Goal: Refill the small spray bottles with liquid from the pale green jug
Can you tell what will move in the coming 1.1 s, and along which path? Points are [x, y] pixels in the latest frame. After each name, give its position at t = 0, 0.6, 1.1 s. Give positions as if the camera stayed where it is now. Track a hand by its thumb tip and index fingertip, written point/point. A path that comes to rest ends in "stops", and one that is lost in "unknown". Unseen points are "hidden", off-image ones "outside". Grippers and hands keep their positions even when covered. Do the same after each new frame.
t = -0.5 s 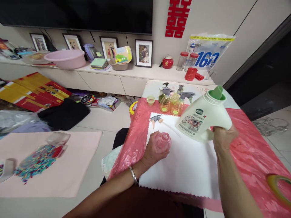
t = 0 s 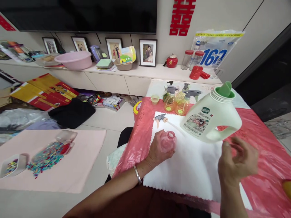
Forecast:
grey and pink spray head: [160, 119] [161, 119] [188, 104]
right hand: [224, 140]/[233, 135] [163, 121]/[166, 120] [187, 105]/[185, 101]

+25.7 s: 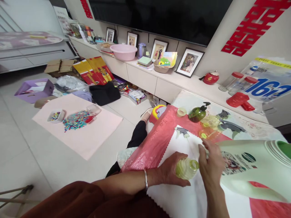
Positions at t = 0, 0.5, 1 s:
clear yellow bottle: [186, 169] [186, 159] [185, 159]
left hand: [190, 195]/[187, 157] [192, 181]/[186, 149] [190, 178]/[186, 150]

